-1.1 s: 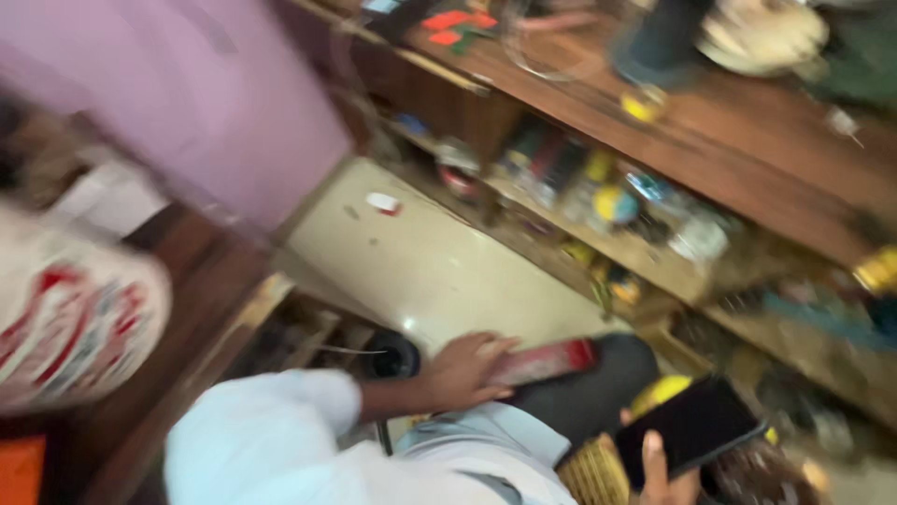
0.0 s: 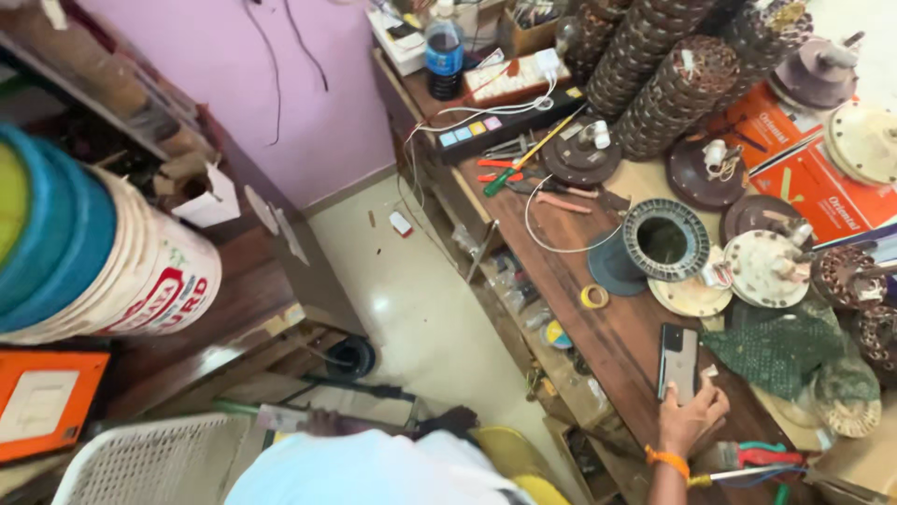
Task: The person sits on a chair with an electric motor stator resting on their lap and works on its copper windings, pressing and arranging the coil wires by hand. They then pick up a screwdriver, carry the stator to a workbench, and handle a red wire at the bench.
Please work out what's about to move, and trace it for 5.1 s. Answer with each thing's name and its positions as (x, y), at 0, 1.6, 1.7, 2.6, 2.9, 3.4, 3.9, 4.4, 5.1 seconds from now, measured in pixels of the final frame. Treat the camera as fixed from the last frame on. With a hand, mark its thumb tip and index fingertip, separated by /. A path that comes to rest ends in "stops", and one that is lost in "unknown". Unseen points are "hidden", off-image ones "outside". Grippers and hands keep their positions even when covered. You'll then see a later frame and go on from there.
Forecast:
white charger adapter: hidden hidden hidden outside outside outside (516, 19) (502, 88) (506, 95)
black USB cable: hidden (476, 37) (476, 37) (476, 37) outside (471, 152) (475, 171) (422, 185) (418, 188)
right hand: (667, 375)/(702, 367) (584, 263)/(585, 262) (597, 240)/(598, 239) (659, 165)/(644, 173) (636, 119)/(626, 131) unknown

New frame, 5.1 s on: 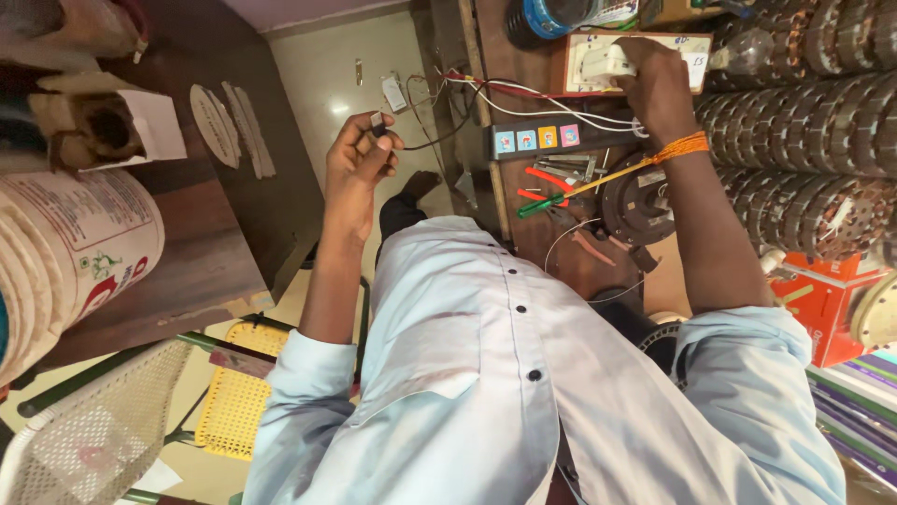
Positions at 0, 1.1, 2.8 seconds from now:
white charger adapter: (604, 63) hidden outside
left hand: (391, 139)/(390, 124) outside outside
right hand: (615, 80)/(621, 47) (573, 199)/(576, 185) (579, 229)/(548, 210)

